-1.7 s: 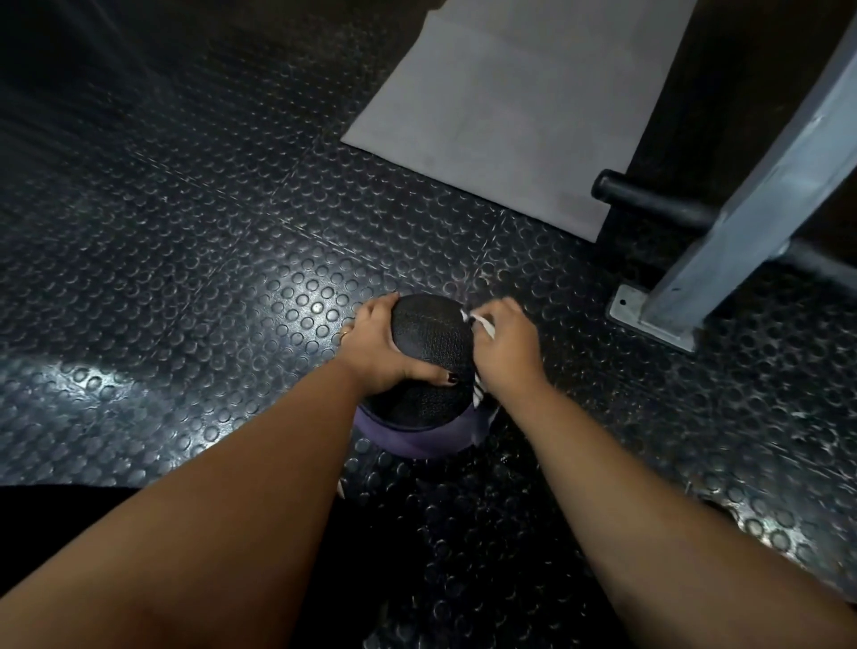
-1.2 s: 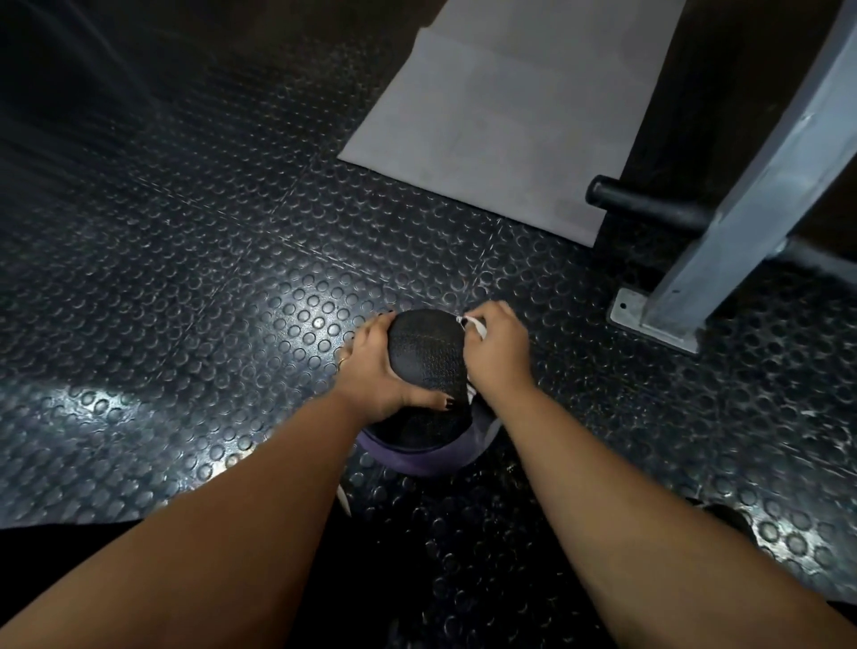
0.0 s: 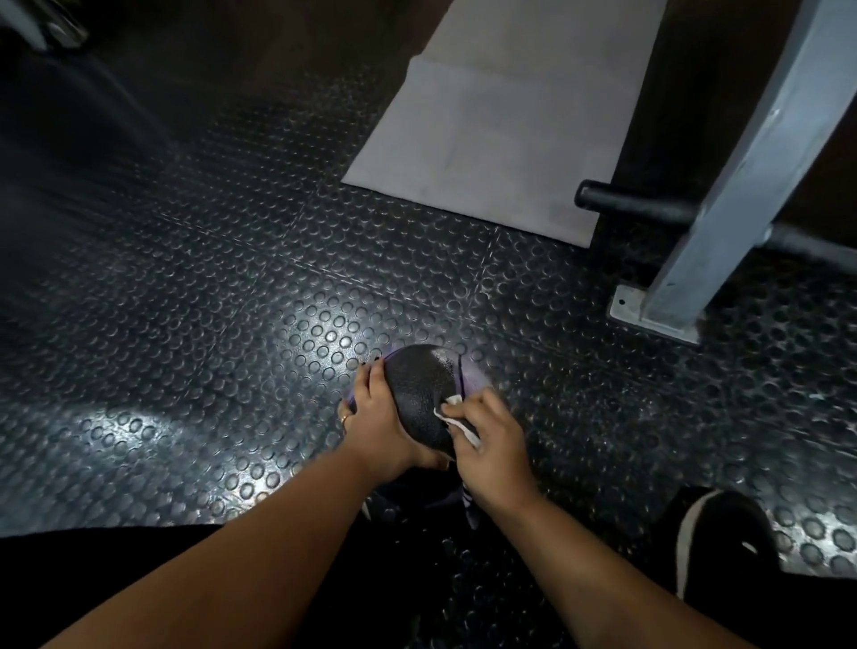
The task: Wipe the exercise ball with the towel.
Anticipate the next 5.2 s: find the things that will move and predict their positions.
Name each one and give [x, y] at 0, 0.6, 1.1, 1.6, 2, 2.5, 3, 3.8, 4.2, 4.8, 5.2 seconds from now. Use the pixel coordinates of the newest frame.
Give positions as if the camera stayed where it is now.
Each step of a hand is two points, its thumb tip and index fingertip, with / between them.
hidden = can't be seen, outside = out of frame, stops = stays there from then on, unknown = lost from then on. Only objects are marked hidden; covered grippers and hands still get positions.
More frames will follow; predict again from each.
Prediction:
purple and black exercise ball: [418, 422] [421, 428] [420, 430] [422, 428] [422, 437] [411, 445] [418, 440] [420, 439] [417, 437] [416, 440] [421, 427]
gray and white striped towel: [461, 428] [469, 405] [465, 397] [472, 400] [491, 397] [453, 418] [482, 387] [462, 376] [458, 410] [463, 401] [535, 458]
left hand: [455, 462]/[376, 357] [462, 470]/[384, 363] [462, 473]/[379, 367] [460, 468]/[379, 362] [461, 488]/[380, 374] [450, 507]/[371, 391] [457, 494]/[379, 380] [460, 490]/[381, 380] [458, 485]/[381, 379] [455, 489]/[381, 379] [462, 454]/[378, 362]
right hand: [455, 425]/[443, 410] [467, 377]/[453, 365] [466, 380]/[441, 362] [481, 386]/[458, 369] [501, 385]/[475, 367] [459, 414]/[430, 395] [479, 365]/[455, 355] [462, 355]/[440, 345] [455, 399]/[433, 384] [460, 380]/[445, 370] [523, 431]/[508, 418]

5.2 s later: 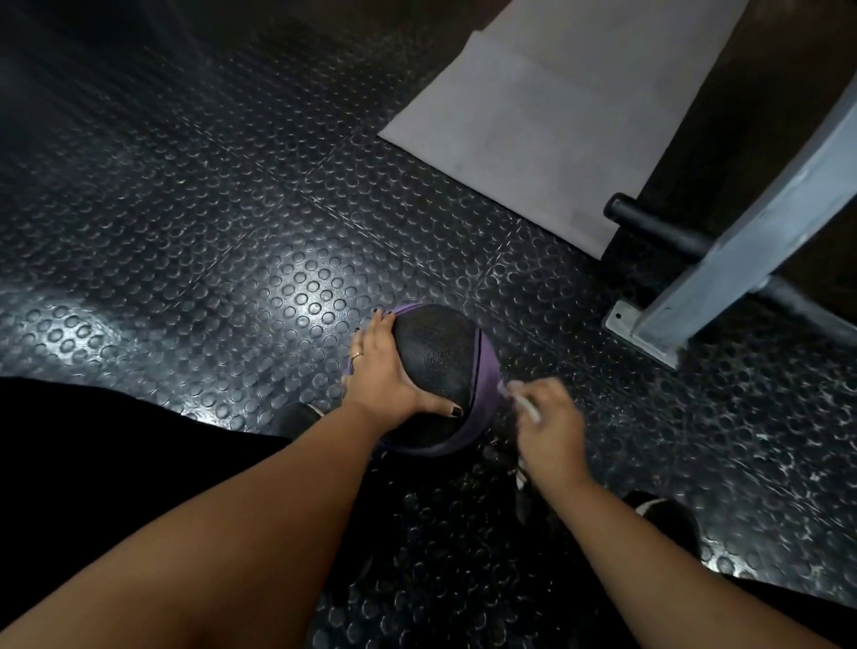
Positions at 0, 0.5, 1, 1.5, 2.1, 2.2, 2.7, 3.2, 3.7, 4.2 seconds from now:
purple and black exercise ball: [426, 379] [436, 373] [440, 355] [454, 346] [451, 336] [453, 333] [455, 330] [458, 327] [453, 326] [442, 323]
gray and white striped towel: [525, 428] [461, 338] [467, 352] [492, 290] [478, 298] [481, 295] [482, 301] [498, 285] [473, 299] [456, 270]
left hand: [462, 410]/[395, 311] [411, 312]/[416, 295] [424, 279]/[428, 272] [457, 280]/[461, 266] [441, 270]/[446, 261] [446, 268]/[448, 257] [451, 258]/[457, 258] [455, 259]/[459, 251] [436, 253]/[446, 253] [431, 255]/[433, 253]
right hand: [518, 403]/[508, 388] [448, 298]/[451, 288] [467, 370]/[474, 344] [491, 253]/[493, 256] [479, 298]/[483, 289] [487, 276]/[490, 268] [484, 312]/[482, 281] [510, 268]/[499, 265] [477, 321]/[469, 285] [460, 249]/[458, 254]

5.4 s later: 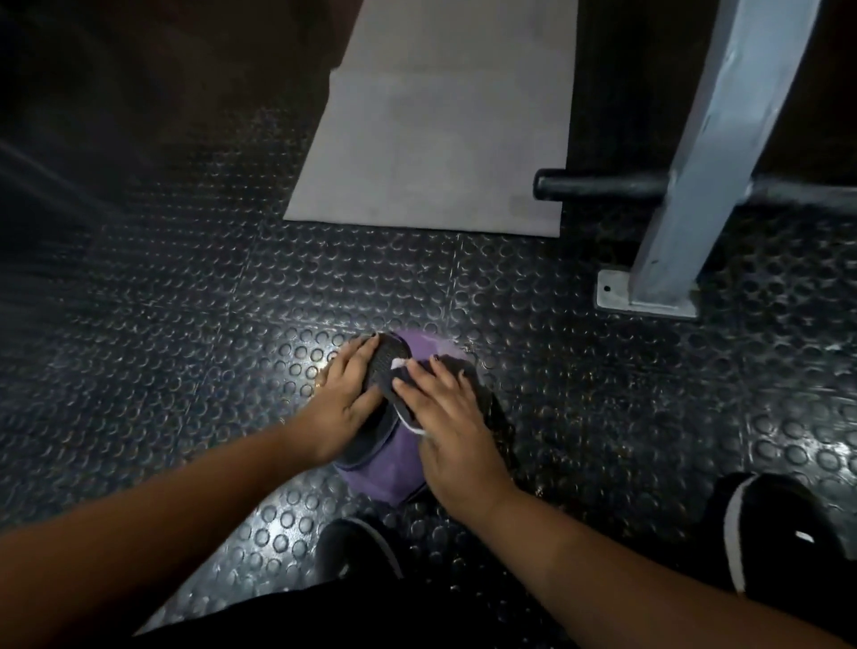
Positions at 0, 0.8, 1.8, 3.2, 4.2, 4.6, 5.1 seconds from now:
purple and black exercise ball: [399, 415] [396, 410] [398, 397] [387, 395] [400, 378] [404, 370] [399, 369]
gray and white striped towel: [426, 388] [436, 356] [429, 345] [387, 319] [406, 336] [380, 297] [395, 341]
left hand: [389, 383]/[379, 334] [390, 367]/[372, 325] [400, 360]/[372, 315] [386, 349]/[364, 315] [393, 447]/[386, 300] [408, 422]/[371, 297] [406, 426]/[366, 296]
right hand: [420, 417]/[397, 375] [439, 353]/[437, 325] [430, 345]/[431, 312] [387, 308]/[389, 303] [409, 344]/[404, 308] [381, 289]/[384, 282] [400, 361]/[390, 321]

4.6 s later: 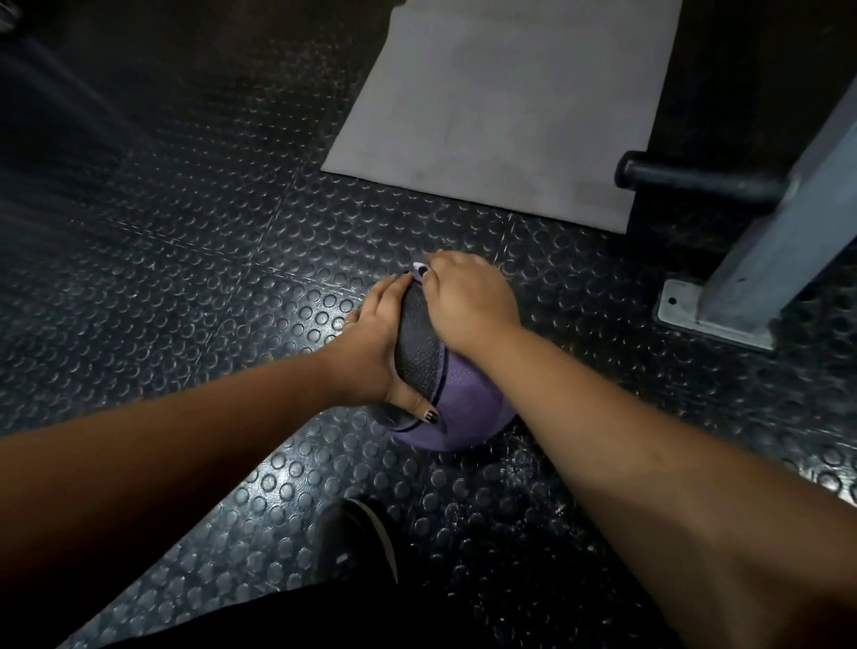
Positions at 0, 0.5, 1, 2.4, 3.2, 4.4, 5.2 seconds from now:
purple and black exercise ball: [441, 361] [436, 360] [438, 373] [409, 399] [401, 396] [386, 390] [381, 392]
gray and white striped towel: [423, 274] [437, 328] [421, 304] [458, 360] [412, 351] [352, 315] [416, 390]
left hand: [441, 424]/[413, 272] [436, 427]/[408, 271] [409, 447]/[400, 282] [437, 458]/[397, 308] [416, 449]/[380, 304] [370, 440]/[333, 306] [358, 442]/[343, 308]
right hand: [427, 265]/[429, 257] [440, 353]/[434, 304] [421, 314]/[426, 285] [466, 329]/[454, 316] [416, 348]/[424, 304] [350, 314]/[354, 299] [428, 413]/[420, 363]

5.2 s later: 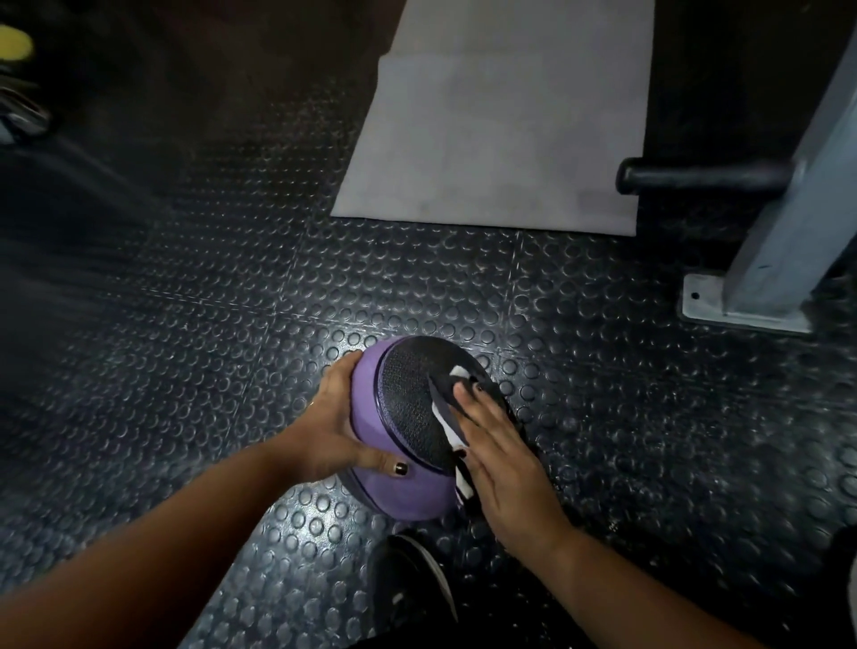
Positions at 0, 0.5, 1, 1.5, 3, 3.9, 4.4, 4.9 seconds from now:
purple and black exercise ball: [418, 427] [416, 429] [426, 443] [415, 462] [439, 460] [444, 444] [422, 433] [415, 425]
gray and white striped towel: [453, 422] [394, 387] [458, 371] [410, 428] [435, 395] [436, 360] [427, 418] [397, 374]
left hand: [403, 479]/[371, 348] [413, 496]/[378, 345] [424, 535]/[391, 364] [415, 557]/[389, 405] [445, 553]/[440, 395] [436, 528]/[440, 376] [395, 504]/[384, 348] [403, 490]/[362, 347]
right hand: [467, 443]/[453, 394] [395, 428]/[380, 388] [443, 340]/[440, 344] [411, 427]/[398, 389] [434, 363]/[420, 355] [418, 343]/[418, 361] [420, 466]/[392, 414] [391, 337]/[400, 354]

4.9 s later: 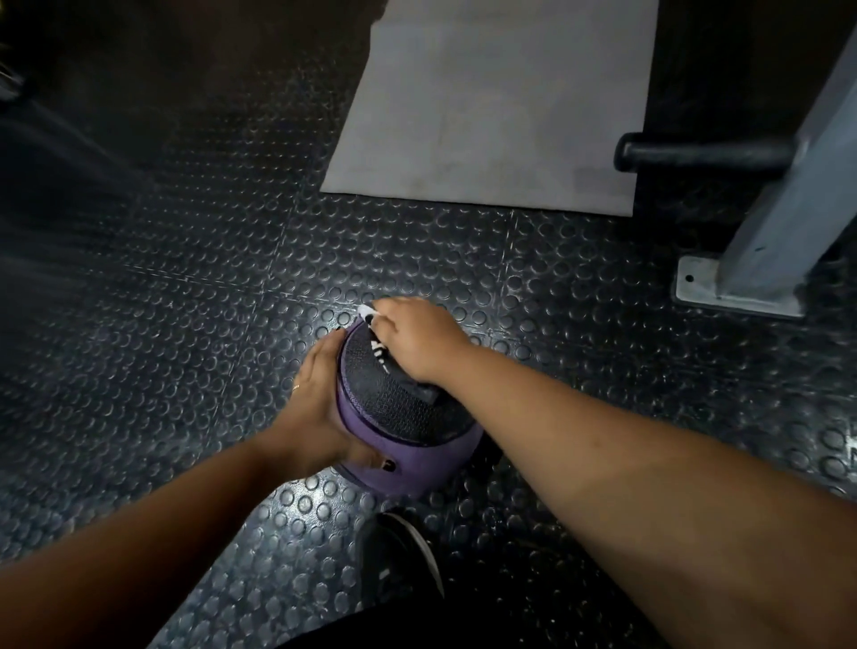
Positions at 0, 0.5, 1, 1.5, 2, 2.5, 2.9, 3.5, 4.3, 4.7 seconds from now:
purple and black exercise ball: [402, 403] [403, 403] [410, 407] [404, 403] [404, 399] [377, 400] [390, 406] [380, 420] [385, 420] [387, 414]
gray and white striped towel: [384, 352] [430, 351] [405, 378] [377, 355] [396, 391] [537, 345] [398, 385] [416, 340] [403, 346] [420, 364]
left hand: [389, 468]/[349, 324] [392, 468]/[352, 325] [406, 470]/[353, 328] [428, 464]/[362, 318] [398, 452]/[345, 317] [375, 433]/[336, 313] [348, 335]/[345, 335] [353, 377]/[359, 357] [383, 384]/[380, 365] [384, 362]/[382, 351]
right hand: [378, 314]/[387, 332] [420, 315]/[415, 327] [408, 364]/[389, 333] [375, 326]/[374, 316] [406, 419]/[366, 382] [550, 328]/[533, 306] [408, 378]/[401, 335] [409, 319]/[406, 329] [404, 320]/[402, 336] [425, 362]/[417, 323]

